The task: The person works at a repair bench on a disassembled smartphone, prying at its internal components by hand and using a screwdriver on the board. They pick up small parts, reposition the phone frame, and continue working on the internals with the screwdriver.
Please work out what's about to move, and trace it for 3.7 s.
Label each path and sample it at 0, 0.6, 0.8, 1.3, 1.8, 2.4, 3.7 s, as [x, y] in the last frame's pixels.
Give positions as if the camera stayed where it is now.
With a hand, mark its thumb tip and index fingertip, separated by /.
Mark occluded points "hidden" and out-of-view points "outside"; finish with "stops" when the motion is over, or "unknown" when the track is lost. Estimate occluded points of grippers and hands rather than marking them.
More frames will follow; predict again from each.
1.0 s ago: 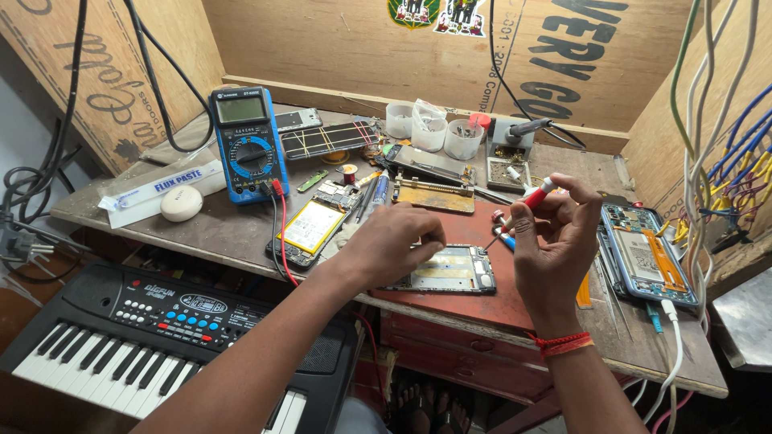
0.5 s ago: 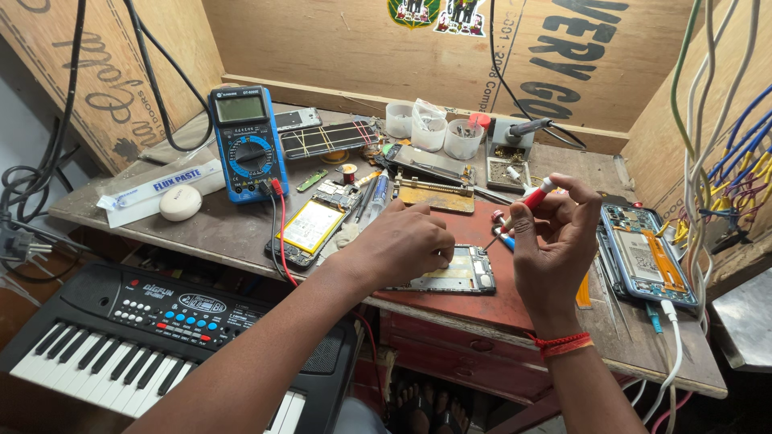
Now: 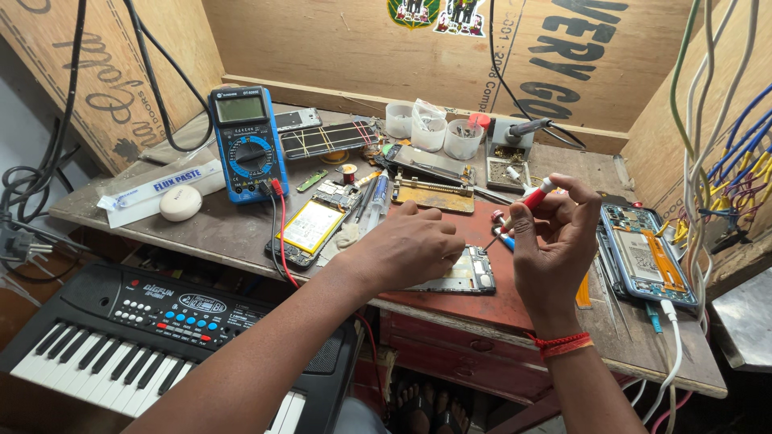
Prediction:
red precision screwdriver: [526, 206] [524, 206] [524, 206] [524, 207] [524, 208] [524, 207] [519, 223]
left hand: [449, 267]/[444, 259] [473, 283]/[471, 276] [476, 283]/[475, 281] [484, 281]/[473, 284] [475, 278]/[476, 282] [481, 287]/[475, 275] [474, 270]/[475, 266]

